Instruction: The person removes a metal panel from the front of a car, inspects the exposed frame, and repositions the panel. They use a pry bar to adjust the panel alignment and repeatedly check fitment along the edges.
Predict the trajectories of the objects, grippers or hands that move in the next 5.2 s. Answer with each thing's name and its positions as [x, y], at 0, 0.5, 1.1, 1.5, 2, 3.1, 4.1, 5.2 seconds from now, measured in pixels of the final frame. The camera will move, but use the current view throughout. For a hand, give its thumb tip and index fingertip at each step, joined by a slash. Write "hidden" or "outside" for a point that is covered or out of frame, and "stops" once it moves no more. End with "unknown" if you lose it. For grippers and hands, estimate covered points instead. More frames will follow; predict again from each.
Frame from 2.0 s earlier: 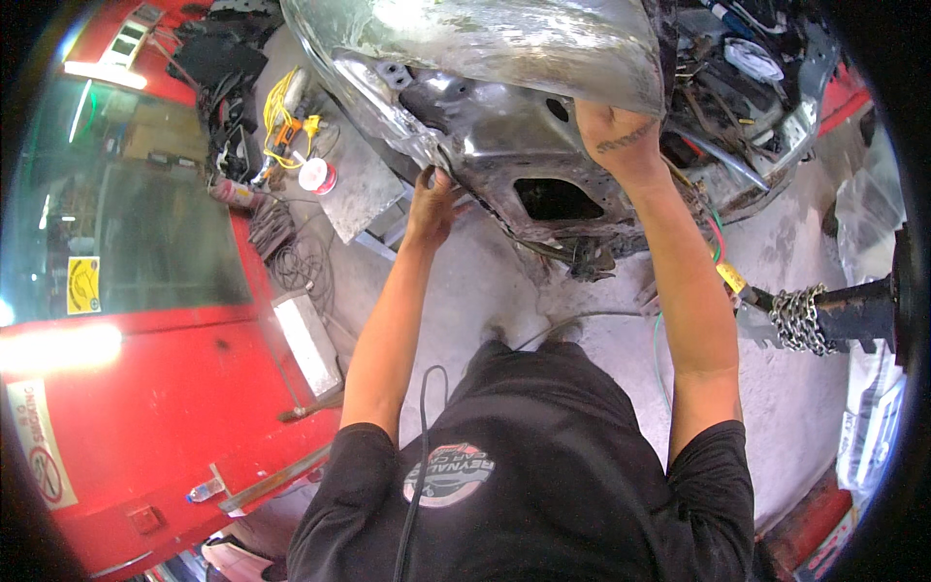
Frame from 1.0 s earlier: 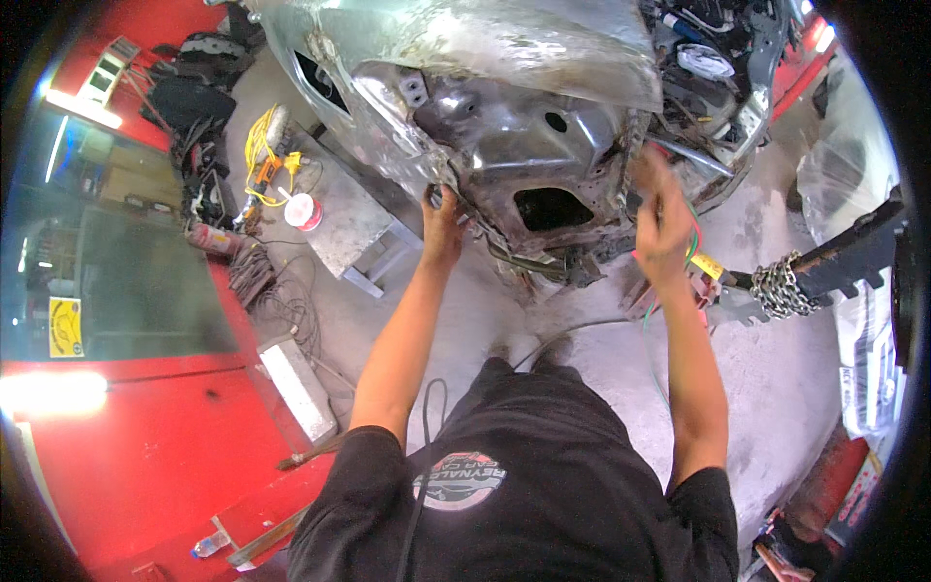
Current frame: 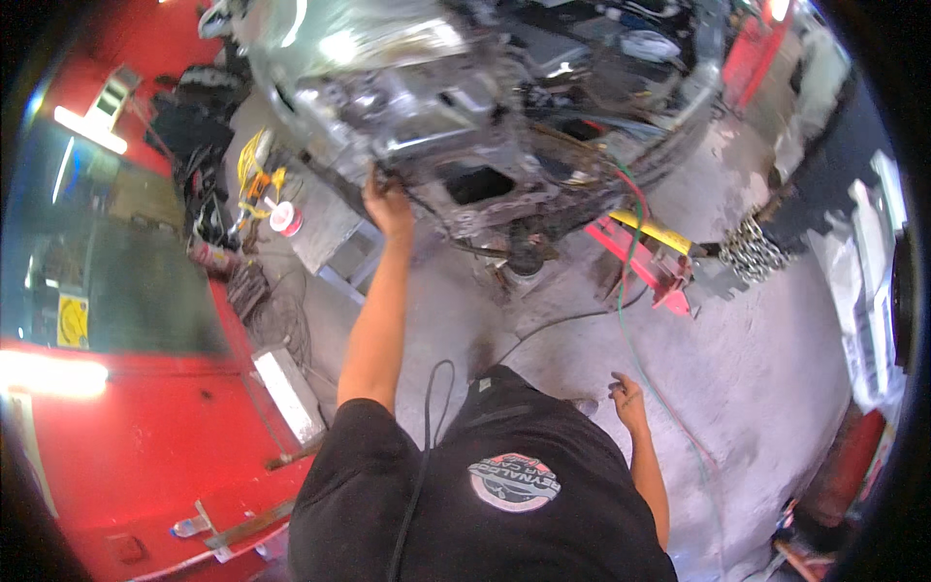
left hand: [386, 185]/[371, 166] [478, 256]/[475, 259] [749, 314]/[745, 314] [785, 290]/[781, 291] [759, 215]/[755, 216] outside outside outside
right hand: [618, 390]/[615, 375] [684, 437]/[685, 426] [770, 380]/[768, 371] [786, 365]/[781, 359] [813, 229]/[806, 226] [735, 60]/[726, 57] [711, 10]/outside [710, 2]/outside

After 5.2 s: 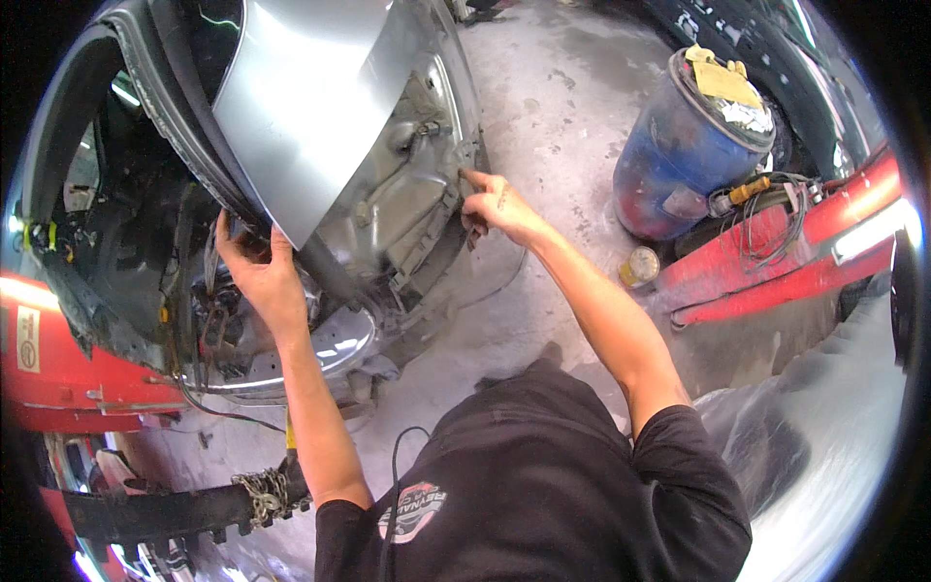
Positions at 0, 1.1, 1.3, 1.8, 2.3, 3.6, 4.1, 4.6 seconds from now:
left hand: [279, 224]/[230, 212] [407, 411]/[401, 406] [447, 435]/[446, 433] [470, 465]/[468, 464] [470, 467]/[467, 463] [428, 551]/[430, 545] outside outside
right hand: [472, 210]/[463, 176] [475, 216]/[463, 174] [476, 218]/[462, 177] [471, 218]/[457, 179] [484, 242]/[475, 235] [407, 479]/[408, 481] [367, 516]/[370, 514] [299, 518]/[302, 516]

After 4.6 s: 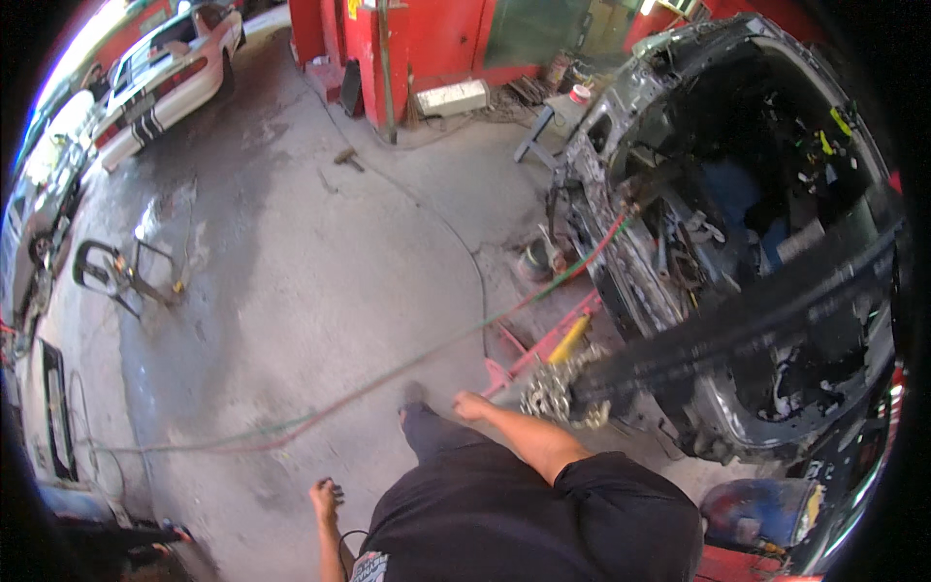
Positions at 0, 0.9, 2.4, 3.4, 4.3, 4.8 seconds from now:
left hand: [330, 482]/[331, 479] [316, 231]/[318, 236] [606, 108]/[603, 115] [601, 106]/[604, 111] [600, 93]/[601, 101] [596, 99]/[599, 102]
right hand: [461, 406]/[455, 403] [481, 275]/[481, 273] [577, 123]/[582, 127] [619, 185]/[627, 193] [640, 243]/[648, 247] [639, 247]/[645, 254]

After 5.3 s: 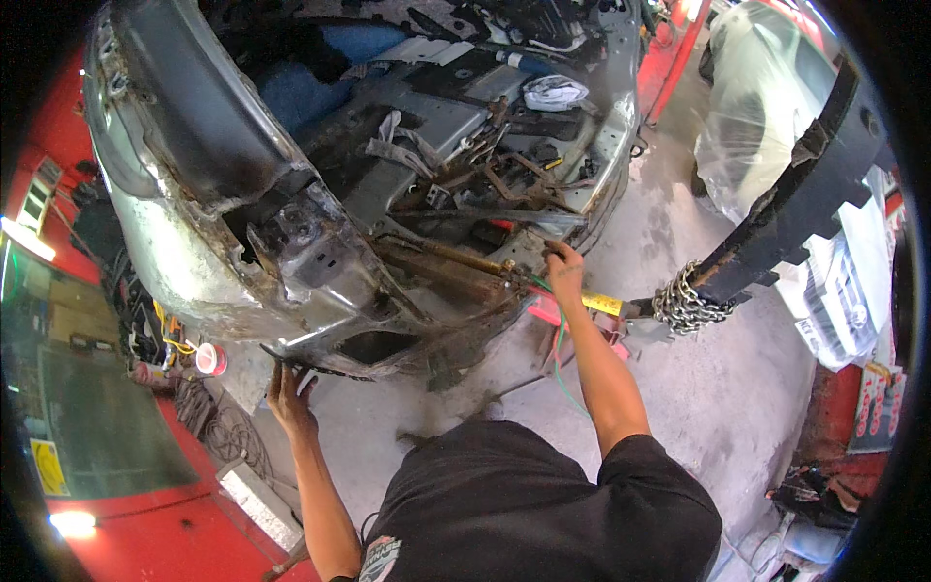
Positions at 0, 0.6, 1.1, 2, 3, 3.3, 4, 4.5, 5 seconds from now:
flat bent steel pry bar (body spoon): [534, 170] [534, 170] [534, 170] [540, 167] [559, 122] [566, 129] [469, 424] [343, 450] [292, 474]
left hand: [287, 368]/[282, 356] [296, 370]/[281, 354] [308, 379]/[284, 354] [299, 384]/[280, 378] [277, 404]/[284, 396] [261, 387]/[271, 377] [266, 343]/[294, 350] [271, 330]/[301, 338] [277, 331]/[305, 333]
right hand: [555, 258]/[550, 243] [579, 341]/[577, 333] [557, 369]/[556, 361] [553, 180]/[551, 169] [564, 125]/[566, 121] [578, 149]/[586, 144] [481, 453]/[488, 448] [366, 476]/[379, 465] [315, 495]/[324, 476]

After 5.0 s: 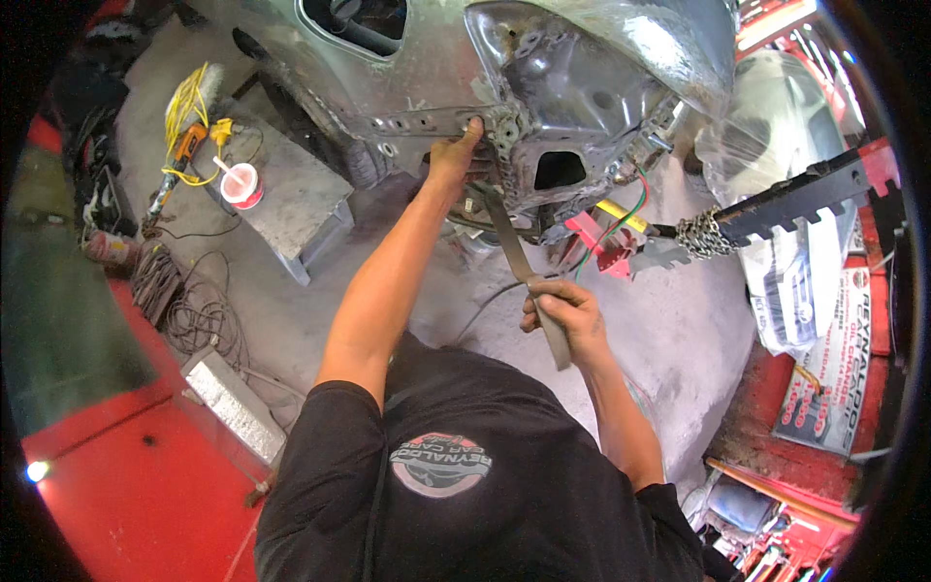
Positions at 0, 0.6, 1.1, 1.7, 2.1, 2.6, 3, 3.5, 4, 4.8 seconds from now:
flat bent steel pry bar (body spoon): [524, 272] [559, 251] [497, 211] [526, 184] [554, 140] [561, 138] [561, 142] [540, 168] [542, 198] [572, 137]
right hand: [549, 299]/[536, 283] [633, 271]/[628, 253] [565, 281]/[565, 227] [646, 223]/[594, 188] [664, 161]/[607, 137] [663, 171]/[632, 139] [656, 173]/[630, 148] [647, 177]/[619, 156] [640, 168]/[616, 151] [659, 168]/[642, 149]

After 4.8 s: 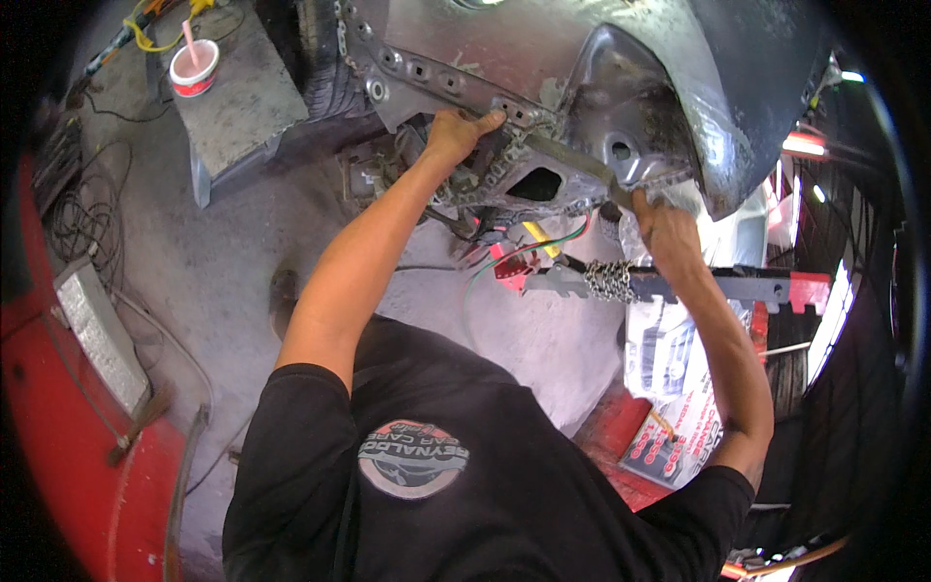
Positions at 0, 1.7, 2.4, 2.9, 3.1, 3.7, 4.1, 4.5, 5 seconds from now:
flat bent steel pry bar (body spoon): [605, 178] [594, 191] [598, 187] [579, 239] [607, 178] [597, 184] [608, 171] [610, 178] [592, 237]

